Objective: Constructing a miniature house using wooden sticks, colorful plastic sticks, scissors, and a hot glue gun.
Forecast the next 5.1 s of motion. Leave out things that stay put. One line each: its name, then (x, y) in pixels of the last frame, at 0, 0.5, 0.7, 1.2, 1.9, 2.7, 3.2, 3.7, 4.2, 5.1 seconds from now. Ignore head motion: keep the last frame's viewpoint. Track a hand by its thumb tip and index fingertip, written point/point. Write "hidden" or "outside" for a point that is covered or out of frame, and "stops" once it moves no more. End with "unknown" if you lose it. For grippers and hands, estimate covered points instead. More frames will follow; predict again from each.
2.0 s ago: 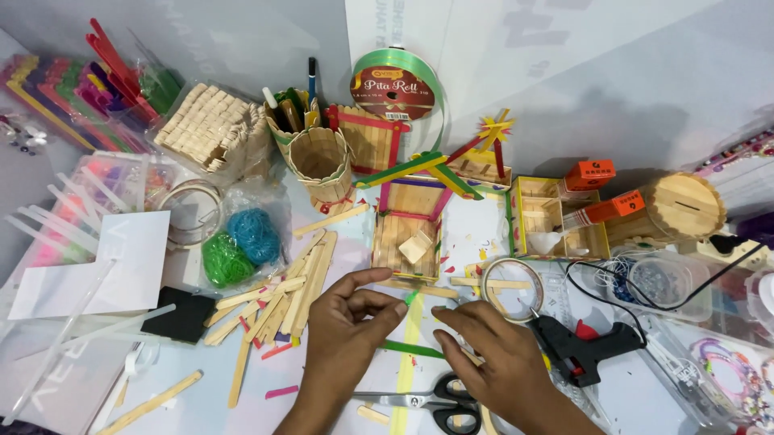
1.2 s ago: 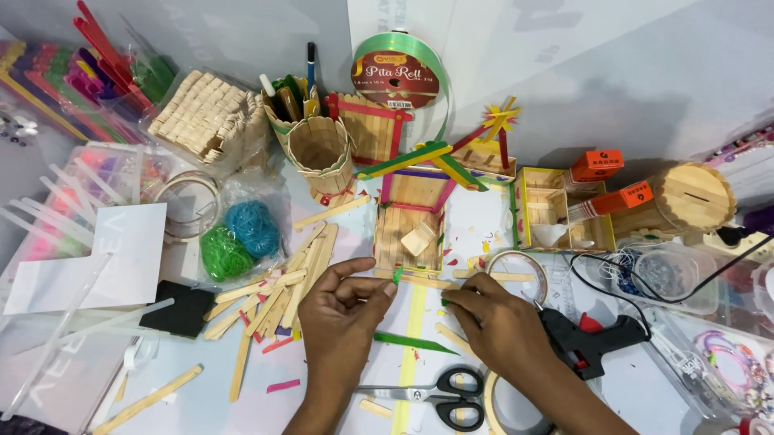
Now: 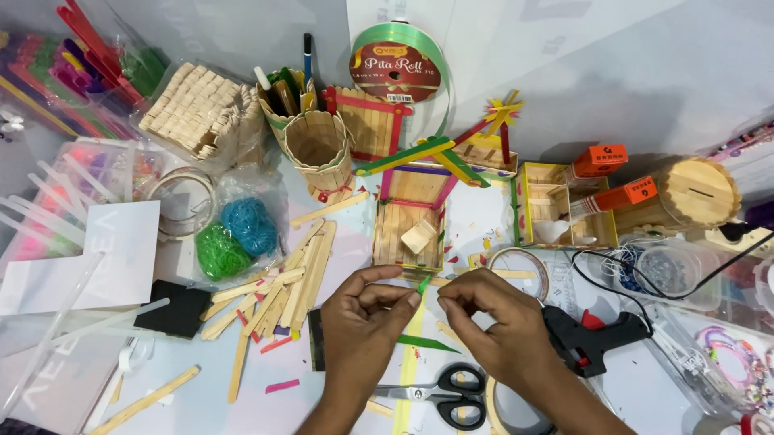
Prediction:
small pointed green stick piece: (423, 285) (426, 285) (425, 286) (425, 287) (423, 285) (434, 289) (429, 287) (388, 271) (426, 291) (467, 290)
left hand: (417, 295)/(403, 272) (420, 296)/(406, 272) (419, 297)/(405, 271) (419, 296)/(405, 273) (417, 295)/(403, 274) (428, 301)/(416, 276) (423, 299)/(415, 277) (384, 283)/(372, 265) (422, 302)/(411, 283) (441, 314)/(424, 281)
right hand: (445, 301)/(442, 301) (440, 296)/(442, 302) (438, 299)/(439, 298) (435, 304)/(437, 309) (437, 323)/(439, 329) (445, 304)/(443, 308) (465, 310)/(466, 315) (433, 320)/(431, 320) (449, 298)/(439, 292) (482, 284)/(478, 285)

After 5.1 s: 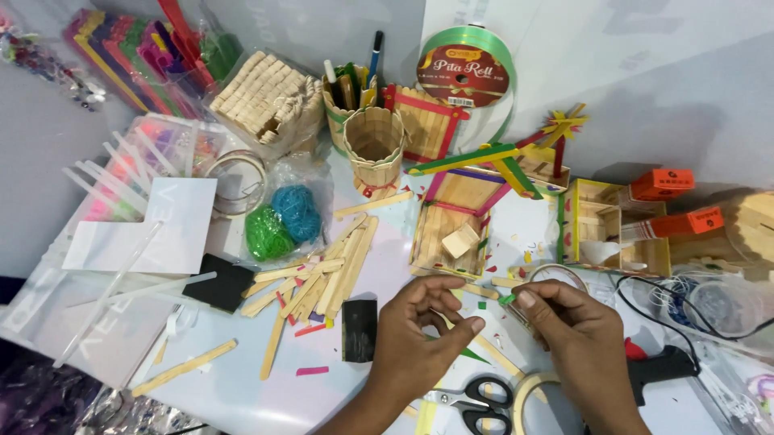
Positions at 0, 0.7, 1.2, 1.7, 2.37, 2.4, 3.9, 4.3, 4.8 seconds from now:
small pointed green stick piece: (508, 300) (565, 302) (494, 301) stops
long green craft stick: (470, 354) (470, 354) (470, 354) (470, 354) (474, 354) (474, 354) (468, 315) (463, 295) (454, 289)
plain wooden craft stick: (474, 290) (474, 290) (472, 280) (469, 279) (478, 286) (480, 286) (494, 282) stops
left hand: (480, 320)/(465, 285) (455, 312)/(441, 297) (449, 326)/(448, 318) (447, 336)/(448, 324) (447, 354)/(449, 346) (447, 354)/(449, 347) (467, 319)/(474, 312) (459, 303)/(463, 286) (455, 296)/(460, 279)
right hand: (522, 295)/(518, 296) (576, 297)/(574, 305) (497, 287)/(494, 296) (490, 282)/(493, 303) (511, 282)/(506, 284) (514, 283)/(509, 284) (565, 345)/(557, 342) (509, 402)/(501, 379) outside/(466, 408)

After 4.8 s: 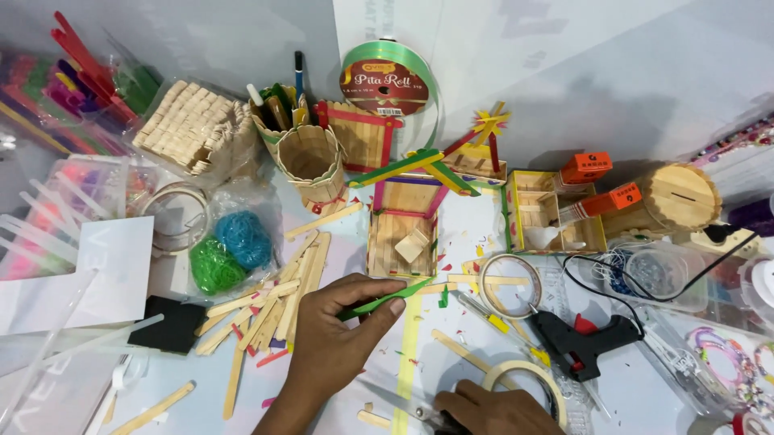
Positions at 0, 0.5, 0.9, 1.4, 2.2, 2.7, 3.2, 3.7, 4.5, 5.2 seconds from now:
long green craft stick: (385, 300) (381, 296) (415, 315) (423, 330) (430, 333) (430, 330) (430, 326) (435, 324) (410, 326) (409, 328)
black-handled scissors: (426, 414) (479, 374) (464, 372) (455, 368) (456, 367) (457, 366) (459, 365) (479, 376) (460, 381) (461, 391)
left hand: (402, 303)/(405, 285) (398, 301)/(399, 283) (423, 318)/(427, 295) (434, 331)/(437, 313) (442, 336)/(443, 316) (441, 337)/(444, 316) (440, 338)/(441, 315) (438, 337)/(447, 321) (427, 350)/(426, 347) (436, 348)/(434, 360)
right hand: outside/(436, 409) (491, 402)/(473, 362) (451, 413)/(444, 372) (441, 402)/(432, 365) (441, 401)/(437, 358) (437, 400)/(440, 361) (437, 393)/(446, 359) (470, 406)/(458, 376) (459, 422)/(445, 395) (454, 427)/(443, 409)

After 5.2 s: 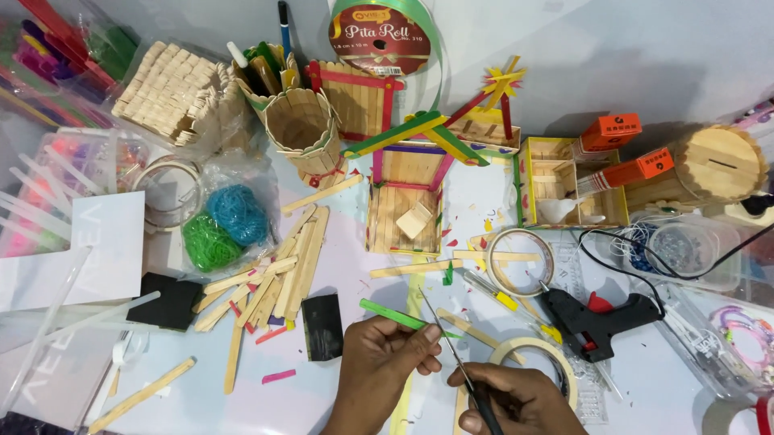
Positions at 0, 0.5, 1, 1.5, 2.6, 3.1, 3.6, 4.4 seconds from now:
left hand: (439, 329)/(438, 341) (433, 332)/(434, 340) (433, 335)/(433, 342) (423, 351)/(413, 366) (650, 409)/(612, 401) (570, 370)/(549, 374) (450, 293)/(434, 290) (449, 284)/(442, 284)
right hand: (458, 408)/(447, 389) (454, 409)/(443, 392) (447, 410)/(442, 397) (441, 413)/(453, 374) unknown

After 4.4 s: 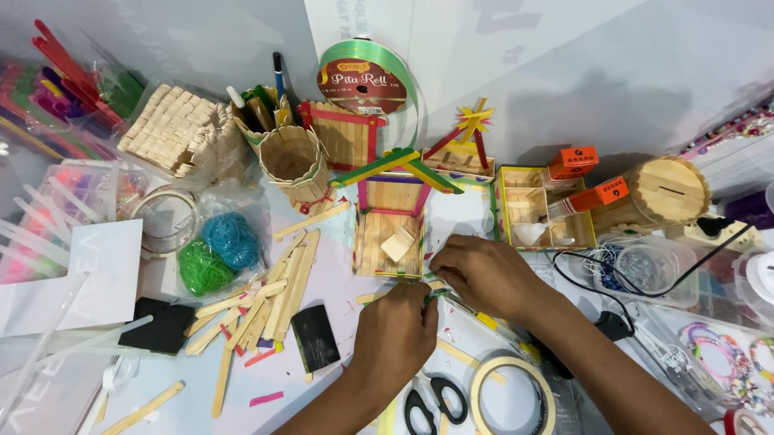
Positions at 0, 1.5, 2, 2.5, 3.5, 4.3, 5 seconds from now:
small pointed green stick piece: hidden (443, 295) (451, 304) (460, 313) (461, 314) (457, 308) (456, 303)
tiny green stick tip: hidden hidden (481, 311) (473, 312) (465, 312) (461, 305) (460, 301)
left hand: (432, 304)/(425, 304) (435, 304)/(427, 312) (441, 313)/(439, 315) (457, 323)/(453, 310) (460, 324)/(458, 302) (454, 318)/(451, 289) (452, 312)/(445, 287)
right hand: (440, 270)/(435, 273) (484, 295)/(481, 294) (492, 314)/(486, 307) (478, 316)/(487, 306) (470, 316)/(476, 305) (466, 307)/(463, 314) (469, 302)/(466, 306)

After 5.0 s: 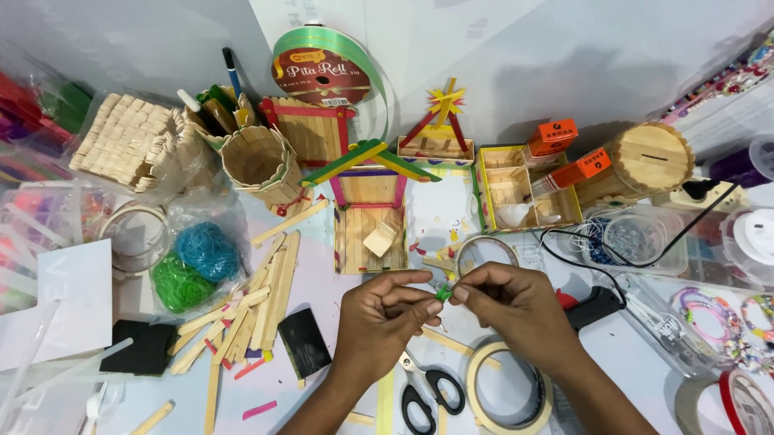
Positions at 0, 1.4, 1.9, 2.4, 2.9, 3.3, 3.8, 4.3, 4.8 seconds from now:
small pointed green stick piece: (441, 295) (439, 288) (433, 283) (437, 288) (427, 282) (434, 289) (436, 289) (429, 293) (421, 306)
left hand: (439, 304)/(432, 278) (437, 299)/(425, 268) (432, 296)/(421, 264) (439, 300)/(427, 261) (427, 296)/(413, 258) (433, 299)/(424, 265) (436, 302)/(431, 279) (428, 301)/(424, 297) (418, 294)/(420, 293)
right hand: (457, 291)/(454, 296) (453, 291)/(450, 283) (450, 296)/(448, 295) (446, 300)/(444, 299) (463, 321)/(454, 325) (446, 307)/(445, 309) (456, 305)/(456, 311) (449, 296)/(447, 296) (444, 298)/(440, 296)

